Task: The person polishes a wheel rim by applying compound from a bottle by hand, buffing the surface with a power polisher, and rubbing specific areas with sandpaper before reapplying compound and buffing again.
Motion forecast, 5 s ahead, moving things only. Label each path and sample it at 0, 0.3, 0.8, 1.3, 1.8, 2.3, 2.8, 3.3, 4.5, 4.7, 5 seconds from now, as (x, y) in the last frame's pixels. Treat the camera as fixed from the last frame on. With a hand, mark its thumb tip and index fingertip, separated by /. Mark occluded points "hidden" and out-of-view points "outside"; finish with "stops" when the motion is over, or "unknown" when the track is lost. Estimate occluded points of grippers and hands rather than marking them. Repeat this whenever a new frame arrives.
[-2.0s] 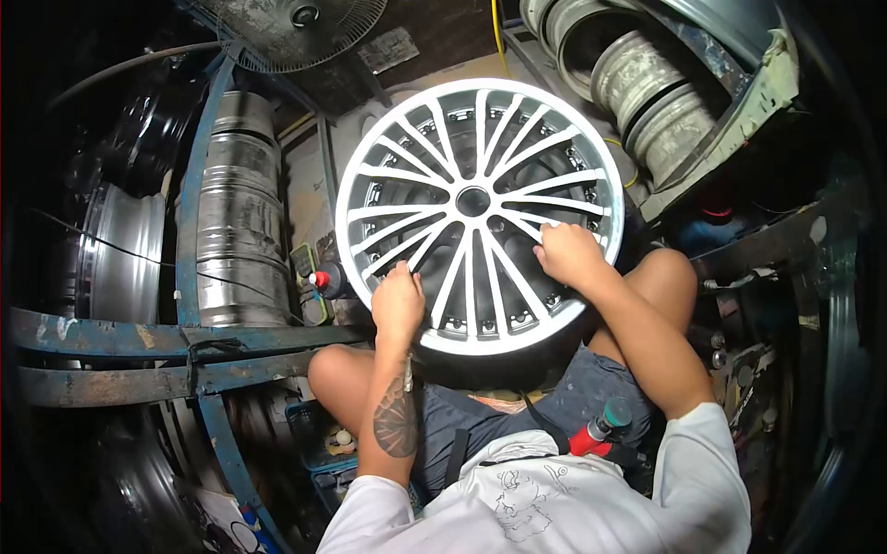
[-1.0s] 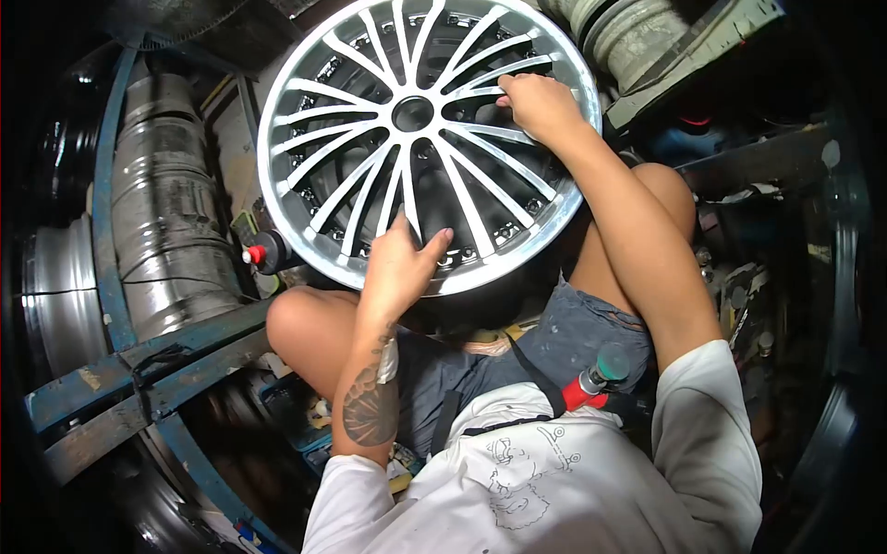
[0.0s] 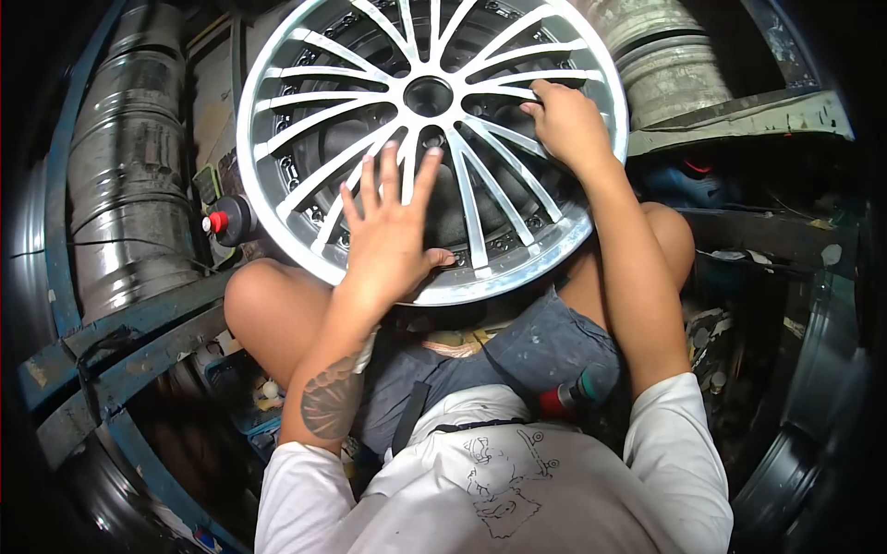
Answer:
silver multi-spoke wheel rim: (428, 97) (430, 97) (433, 95) (434, 143) (421, 95) (423, 95) (436, 94) (435, 95) stops
black compound bottle with red cap: (233, 222) (233, 222) (233, 222) (233, 222) (233, 222) (233, 222) (233, 222) (240, 245) (211, 159) (220, 164) (195, 131)
left hand: (450, 257)/(433, 151) (477, 261)/(469, 158) (470, 250)/(475, 153) (441, 227)/(431, 141) (408, 205)/(399, 140) (388, 247)/(355, 148) (408, 264)/(402, 162) (262, 220)/(255, 214) (142, 149)/(181, 108) (133, 163)/(175, 117) (107, 149)/(185, 79)
right hand: (526, 105)/(538, 98) (525, 105)/(536, 95) (522, 105)/(534, 94) (522, 106)/(536, 91) (525, 115)/(540, 99) (522, 120)/(539, 106) (518, 114)/(540, 96) (518, 99)/(544, 103) (338, 153)/(332, 106) (331, 180)/(323, 145) (335, 192)/(319, 122)

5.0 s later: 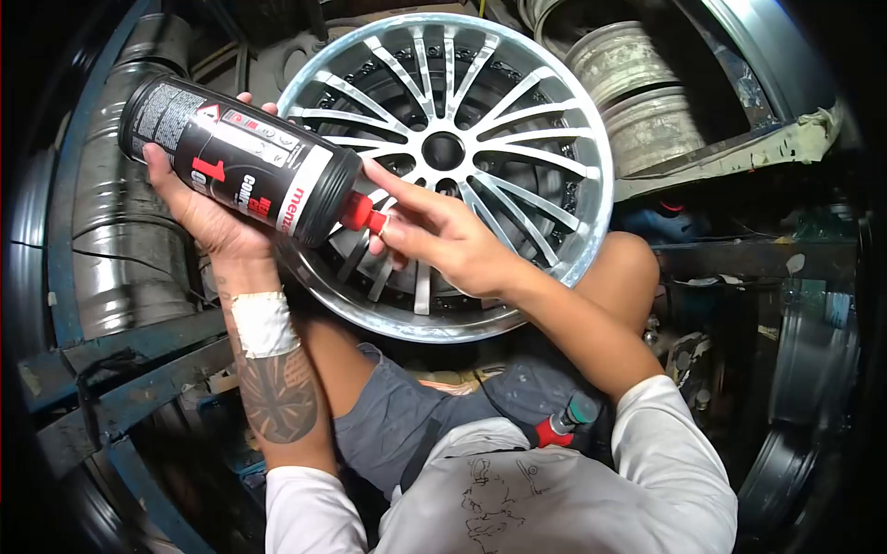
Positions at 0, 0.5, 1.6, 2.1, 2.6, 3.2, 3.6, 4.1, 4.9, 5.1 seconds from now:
black compound bottle with red cap: (243, 155) (223, 163) (217, 185) (223, 199) (227, 185) (213, 203) (220, 202) (229, 202) (227, 186) (221, 196)
left hand: (146, 151)/(231, 99) (127, 175)/(202, 111) (152, 158)/(205, 131) (151, 165)/(200, 139) (145, 165)/(212, 132) (138, 182)/(186, 147) (142, 181)/(187, 152) (151, 183)/(195, 155) (174, 185)/(209, 156) (165, 186)/(200, 152)
right hand: (387, 234)/(365, 168) (467, 241)/(366, 211) (474, 244)/(409, 240) (478, 272)/(418, 275) (403, 328)/(365, 249) (460, 296)/(417, 278) (477, 267)/(411, 269) (473, 278)/(415, 295) (489, 267)/(430, 248) (406, 326)/(371, 242)

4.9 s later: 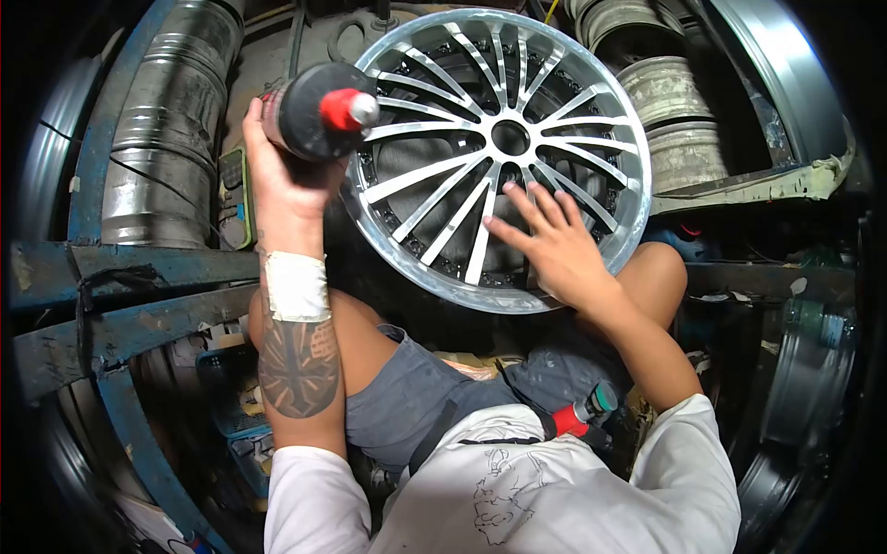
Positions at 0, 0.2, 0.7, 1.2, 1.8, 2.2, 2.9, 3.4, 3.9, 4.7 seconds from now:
black compound bottle with red cap: (316, 114) (319, 116) (287, 110) (270, 144) (285, 191) (284, 165) (290, 167) stops
red power polisher with green pad: (574, 418) (574, 418) (574, 418) (574, 418) (574, 418) (574, 423) (563, 421) (653, 377) (543, 257) (508, 296)
left hand: (257, 99)/(301, 82) (258, 90)/(302, 71) (245, 89)/(285, 68) (237, 129)/(263, 120) (281, 159)/(292, 165) (280, 135)/(266, 144) (368, 100)/(349, 49) (451, 381)/(454, 341) (577, 311)/(584, 303) (526, 297)/(543, 297)
right hand: (543, 248)/(495, 220) (490, 275)/(465, 193) (496, 254)/(424, 194) (625, 390)/(631, 345) (608, 427)/(618, 410) (605, 416)/(616, 409) (578, 457)/(601, 425) (640, 419)/(648, 382) (540, 294)/(547, 263) (509, 319)/(500, 283)

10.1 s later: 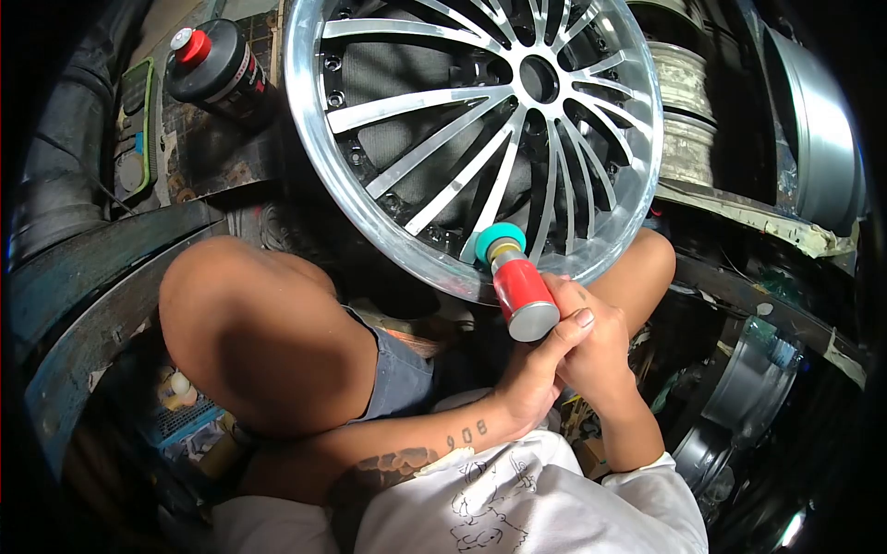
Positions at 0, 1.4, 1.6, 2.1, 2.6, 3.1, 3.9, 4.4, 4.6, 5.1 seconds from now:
red power polisher with green pad: (521, 288) (518, 289) (520, 284) (528, 278) (531, 275) (534, 273) (529, 275) (527, 275) (528, 277) (593, 341)
left hand: (578, 314)/(562, 282) (576, 317)/(573, 285) (580, 317)/(580, 288) (586, 303)/(585, 286) (587, 302)/(584, 287) (590, 297)/(587, 283) (593, 305)/(585, 288) (591, 304)/(583, 290) (594, 316)/(590, 300) (631, 369)/(638, 322)
right hand: (531, 322)/(536, 277) (536, 323)/(536, 278) (536, 320)/(538, 274) (539, 312)/(539, 271) (538, 313)/(543, 270) (537, 314)/(545, 269) (542, 312)/(541, 272) (542, 309)/(539, 269) (540, 319)/(542, 275) (634, 253)/(628, 225)

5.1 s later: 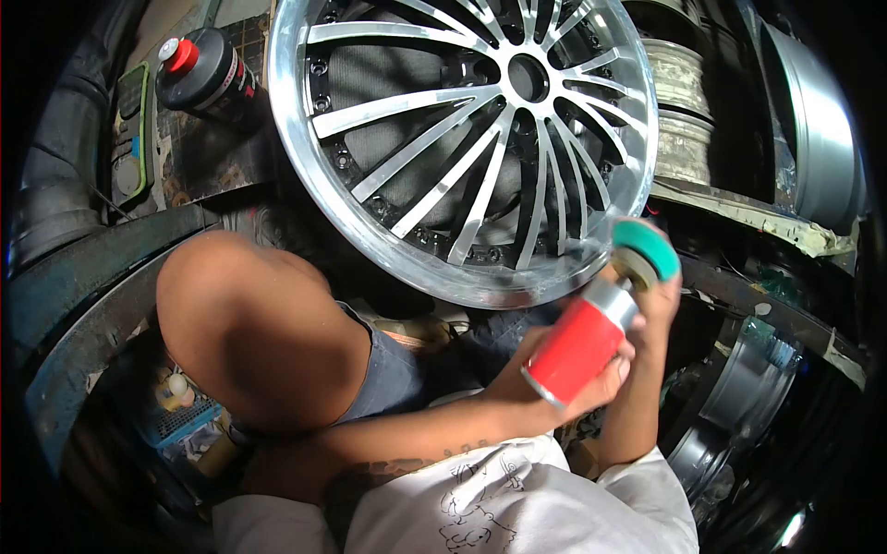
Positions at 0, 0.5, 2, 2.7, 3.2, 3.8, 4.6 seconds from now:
red power polisher with green pad: (582, 343) (606, 379) (592, 356) (587, 303) (513, 269) (518, 272) (493, 290)
left hand: (621, 373)/(629, 324) (611, 415)/(623, 391) (624, 393)/(629, 368) (618, 357)/(594, 304) (575, 302)/(563, 296) (578, 307)/(568, 297) (568, 302)/(544, 265)
right hand: (625, 253)/(620, 225) (502, 287)/(482, 227) (636, 319)/(637, 243) (566, 347)/(571, 304) (532, 330)/(522, 290) (537, 336)/(528, 294) (537, 332)/(531, 293)

